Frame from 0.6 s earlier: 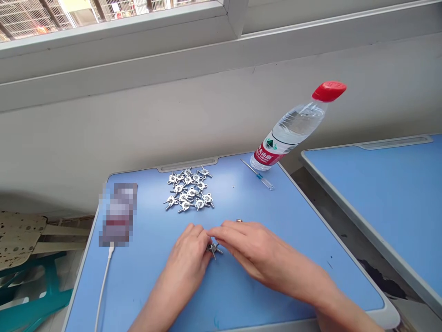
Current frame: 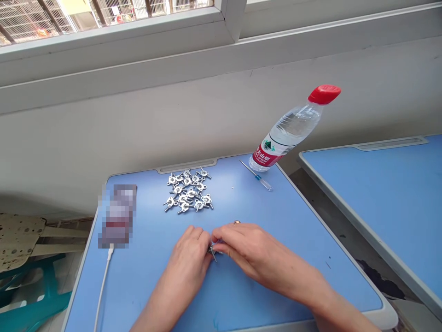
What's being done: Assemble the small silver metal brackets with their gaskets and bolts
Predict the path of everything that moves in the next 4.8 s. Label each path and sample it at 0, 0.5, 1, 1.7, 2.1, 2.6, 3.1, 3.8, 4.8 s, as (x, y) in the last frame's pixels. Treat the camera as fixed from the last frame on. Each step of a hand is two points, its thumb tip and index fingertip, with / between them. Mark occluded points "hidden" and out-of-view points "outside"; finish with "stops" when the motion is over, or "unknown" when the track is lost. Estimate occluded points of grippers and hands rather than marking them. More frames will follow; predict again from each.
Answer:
small silver metal bracket with bolt: (213, 249) (213, 249) (215, 248) (214, 249) (214, 251) (215, 253) (214, 253) (214, 253) (208, 235)
left hand: (205, 249)/(211, 255) (208, 247)/(213, 253) (207, 249)/(214, 253) (205, 254)/(214, 256) (206, 263)/(219, 257) (217, 253)/(215, 258) (209, 249)/(211, 259) (208, 247)/(211, 259) (212, 239)/(214, 235)
right hand: (217, 241)/(220, 254) (222, 243)/(212, 253) (222, 236)/(217, 250) (227, 242)/(217, 256) (227, 242)/(217, 253) (225, 245)/(219, 259) (223, 247)/(225, 265) (221, 247)/(223, 264) (222, 251)/(214, 238)

